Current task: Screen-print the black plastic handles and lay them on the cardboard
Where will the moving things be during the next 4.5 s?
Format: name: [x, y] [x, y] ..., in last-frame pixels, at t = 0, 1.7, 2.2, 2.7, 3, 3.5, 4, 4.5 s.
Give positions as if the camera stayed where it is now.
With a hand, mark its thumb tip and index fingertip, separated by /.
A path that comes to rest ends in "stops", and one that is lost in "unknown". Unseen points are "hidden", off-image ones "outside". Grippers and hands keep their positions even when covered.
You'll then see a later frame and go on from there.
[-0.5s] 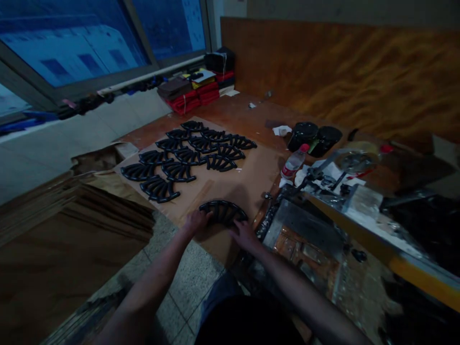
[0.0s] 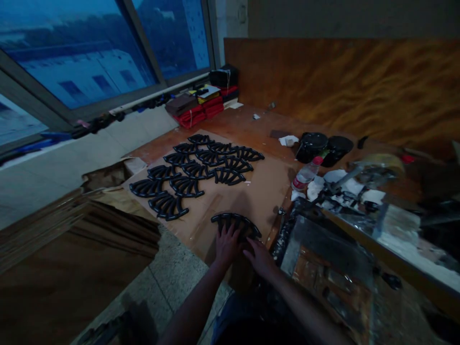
aluminium printing screen with yellow edge: [402, 257] [402, 257] [402, 257] [402, 257] [402, 257] outside [338, 298] [337, 297]
small ink-covered squeegee: [397, 225] [397, 225] [397, 225] [397, 225] [397, 225] [397, 225] [359, 263] [356, 307]
black plastic T-handle: hidden hidden outside outside [352, 304] hidden hidden hidden
right hand: [245, 251]/[246, 237] outside outside outside [361, 320]/[343, 293] unknown

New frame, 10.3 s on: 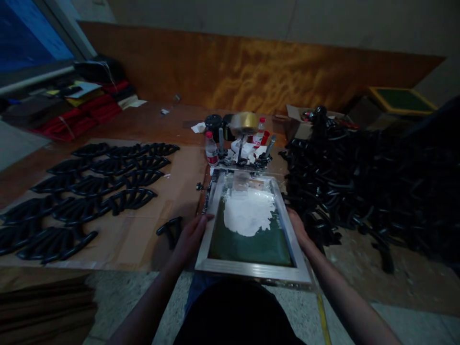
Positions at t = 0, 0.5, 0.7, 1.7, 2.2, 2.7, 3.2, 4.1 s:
aluminium printing screen with yellow edge: [249, 224] [245, 223] [245, 223] [272, 184] [269, 182] [269, 182] [249, 226] [245, 224]
small ink-covered squeegee: [241, 182] [237, 214] [242, 227] [244, 159] [244, 159] [244, 159] [244, 159] [239, 226]
black plastic T-handle: hidden hidden hidden [240, 219] [221, 224] [196, 230] [161, 239] [161, 239]
left hand: [206, 217]/[213, 215] [214, 228]/[212, 220] [214, 228]/[213, 220] [214, 183]/[218, 180] unknown

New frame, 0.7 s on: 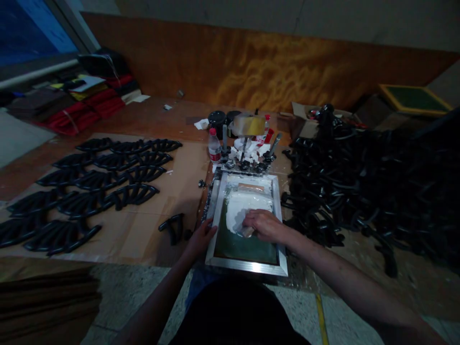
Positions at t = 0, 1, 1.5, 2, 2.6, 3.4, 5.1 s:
aluminium printing screen with yellow edge: [247, 222] [278, 184] [274, 183] [274, 183] [251, 225] [247, 222] [271, 181]
small ink-covered squeegee: [244, 226] [248, 157] [248, 157] [248, 157] [248, 157] [241, 225] [249, 156]
black plastic T-handle: hidden [242, 217] [222, 222] [198, 228] [163, 236] stops
left hand: [216, 226]/[215, 218] [218, 182]/[221, 178] unknown
right hand: [250, 229]/[244, 230] [252, 218]/[255, 214] [277, 226]/[271, 218] [253, 223]/[244, 217] [282, 201]/[278, 202] [245, 227]/[239, 225] [276, 215]/[269, 205]

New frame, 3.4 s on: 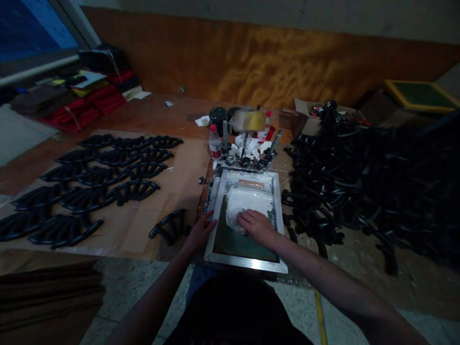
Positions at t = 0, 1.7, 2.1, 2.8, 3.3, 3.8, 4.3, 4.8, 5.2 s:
aluminium printing screen with yellow edge: [247, 219] [272, 179] [275, 174] [247, 218] [247, 218] [256, 215] [285, 162] stops
small ink-covered squeegee: [241, 221] [249, 152] [249, 152] [240, 203] [240, 230] [249, 153] stops
black plastic T-handle: [160, 233] [160, 233] [160, 233] [160, 233] [160, 233] [160, 233] [160, 233] [154, 233] [154, 224]
black plastic T-handle: hidden hidden hidden [154, 240] [154, 240] [154, 240] [154, 240] [145, 243] [145, 230]
black plastic T-handle: hidden [272, 204] [239, 215] hidden hidden hidden [239, 212] [127, 258] [126, 237]
right hand: [245, 224]/[239, 221] [276, 213]/[269, 203] [246, 220]/[238, 214] [244, 210]/[240, 209] [247, 232]/[237, 225] [277, 168]/[276, 162] [248, 215]/[248, 214] [183, 228]/[184, 225] [174, 230]/[180, 224]

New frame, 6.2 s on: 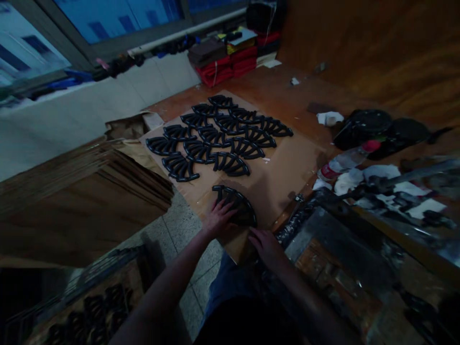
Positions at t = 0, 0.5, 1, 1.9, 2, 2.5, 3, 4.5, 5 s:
aluminium printing screen with yellow edge: [420, 244] [420, 244] [420, 244] [315, 275] [312, 274] [308, 266] [312, 270] [425, 290] outside
small ink-covered squeegee: outside outside outside outside outside [369, 325] [367, 318] outside outside
black plastic T-handle: [242, 208] [218, 185] [223, 196] stops
black plastic T-handle: [248, 218] [224, 194] [229, 205] stops
black plastic T-handle: [236, 201] [212, 178] [218, 190] stops
black plastic T-handle: [228, 196] [206, 175] [212, 188] stops
black plastic T-handle: [219, 195] [213, 191] [206, 187] stops
black plastic T-handle: hidden hidden outside hidden hidden hidden hidden hidden [274, 244]
black plastic T-handle: hidden hidden hidden hidden hidden hidden hidden outside [329, 283]
left hand: [233, 223]/[236, 209] [210, 198]/[212, 189] unknown
right hand: [250, 236]/[248, 228] [287, 260]/[280, 247] outside outside/[449, 344] outside/[449, 344] [356, 312]/[342, 301] [347, 312]/[339, 293] [421, 337]/[422, 328] [337, 301]/[328, 284]

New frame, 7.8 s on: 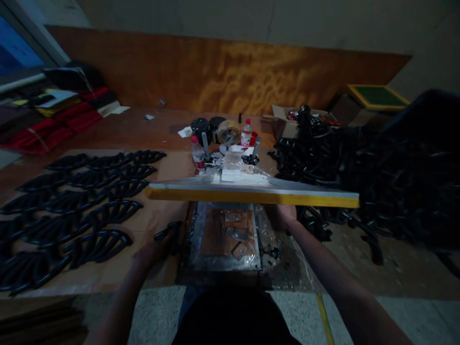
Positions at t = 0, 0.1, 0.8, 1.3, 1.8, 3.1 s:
aluminium printing screen with yellow edge: [248, 191] [248, 191] [238, 229] [237, 228] [238, 229] [240, 183]
small ink-covered squeegee: [231, 164] [231, 164] [231, 164] [234, 233] [227, 198] [228, 161]
right hand: [275, 202]/[271, 193] [266, 209]/[260, 200] [261, 192]/[262, 183] [239, 239]/[232, 239] [229, 206]/[222, 192] [285, 217]/[282, 214]

